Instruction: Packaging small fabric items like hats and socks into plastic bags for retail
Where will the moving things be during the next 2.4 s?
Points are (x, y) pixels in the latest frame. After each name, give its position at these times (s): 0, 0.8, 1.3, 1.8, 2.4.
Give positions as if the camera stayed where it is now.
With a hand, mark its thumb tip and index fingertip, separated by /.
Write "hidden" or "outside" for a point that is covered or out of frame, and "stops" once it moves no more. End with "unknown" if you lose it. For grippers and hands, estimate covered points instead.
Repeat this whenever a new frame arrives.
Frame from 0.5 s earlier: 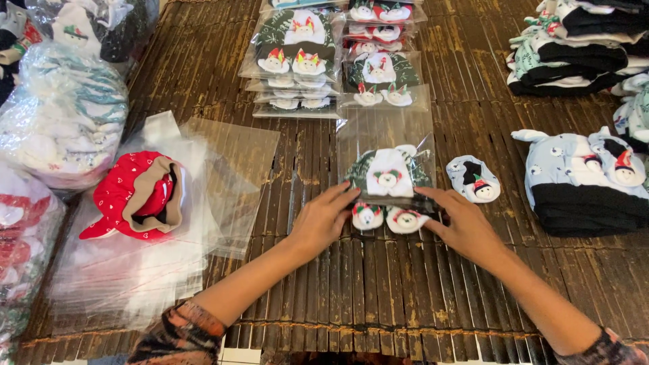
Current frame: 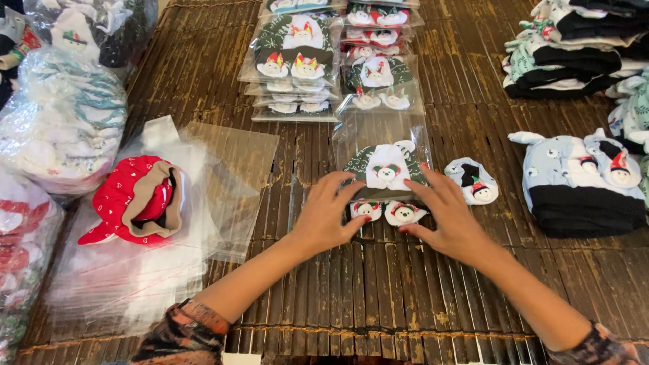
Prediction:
clear plastic bag with green bear hat and booties: (383, 170) (381, 169) (375, 165) (367, 161) (376, 177)
left hand: (362, 213)/(362, 184) (348, 201)/(347, 190) (352, 203)/(357, 203) (366, 213)/(368, 190) (382, 241)/(391, 212)
right hand: (404, 225)/(406, 180) (373, 220)/(371, 201) (391, 199)/(401, 194) (422, 193)/(418, 170) (436, 217)/(439, 210)

